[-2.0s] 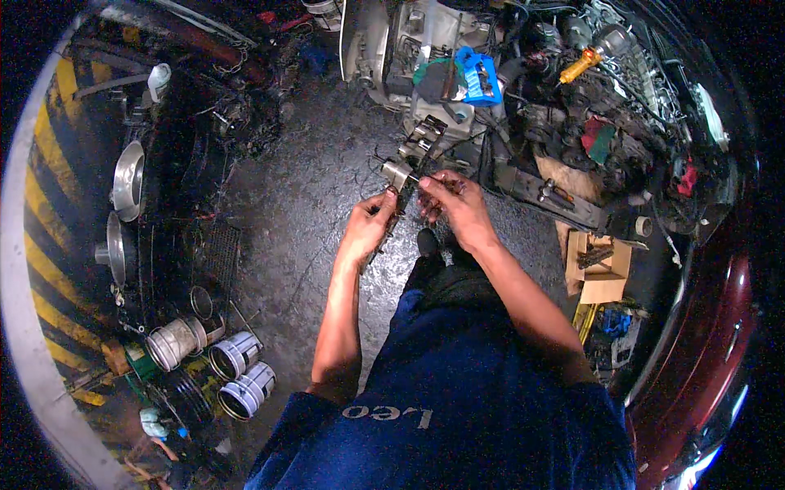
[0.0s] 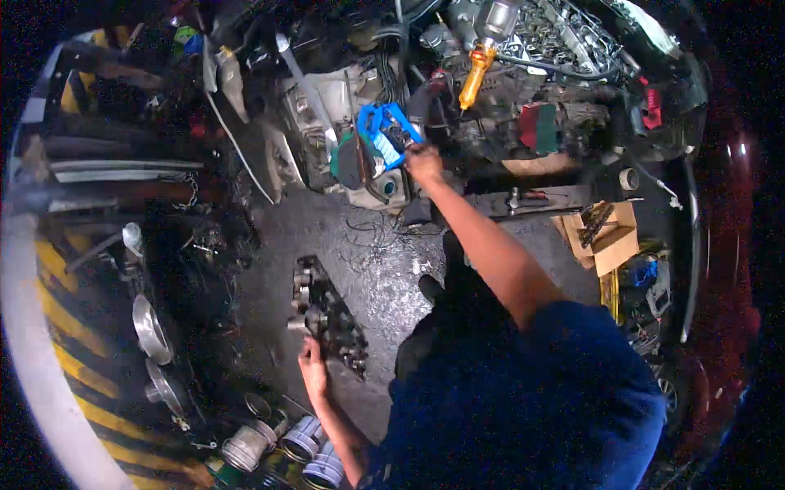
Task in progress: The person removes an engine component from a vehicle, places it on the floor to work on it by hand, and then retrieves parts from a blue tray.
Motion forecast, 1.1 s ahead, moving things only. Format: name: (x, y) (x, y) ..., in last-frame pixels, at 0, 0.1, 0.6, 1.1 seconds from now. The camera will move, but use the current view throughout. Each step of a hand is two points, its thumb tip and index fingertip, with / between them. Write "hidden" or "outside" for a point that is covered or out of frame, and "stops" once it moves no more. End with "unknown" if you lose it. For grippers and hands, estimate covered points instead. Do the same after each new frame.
right hand: (404, 160)/(408, 158) (388, 152)/(395, 152) (382, 151)/(383, 146) (419, 218)/(417, 216)

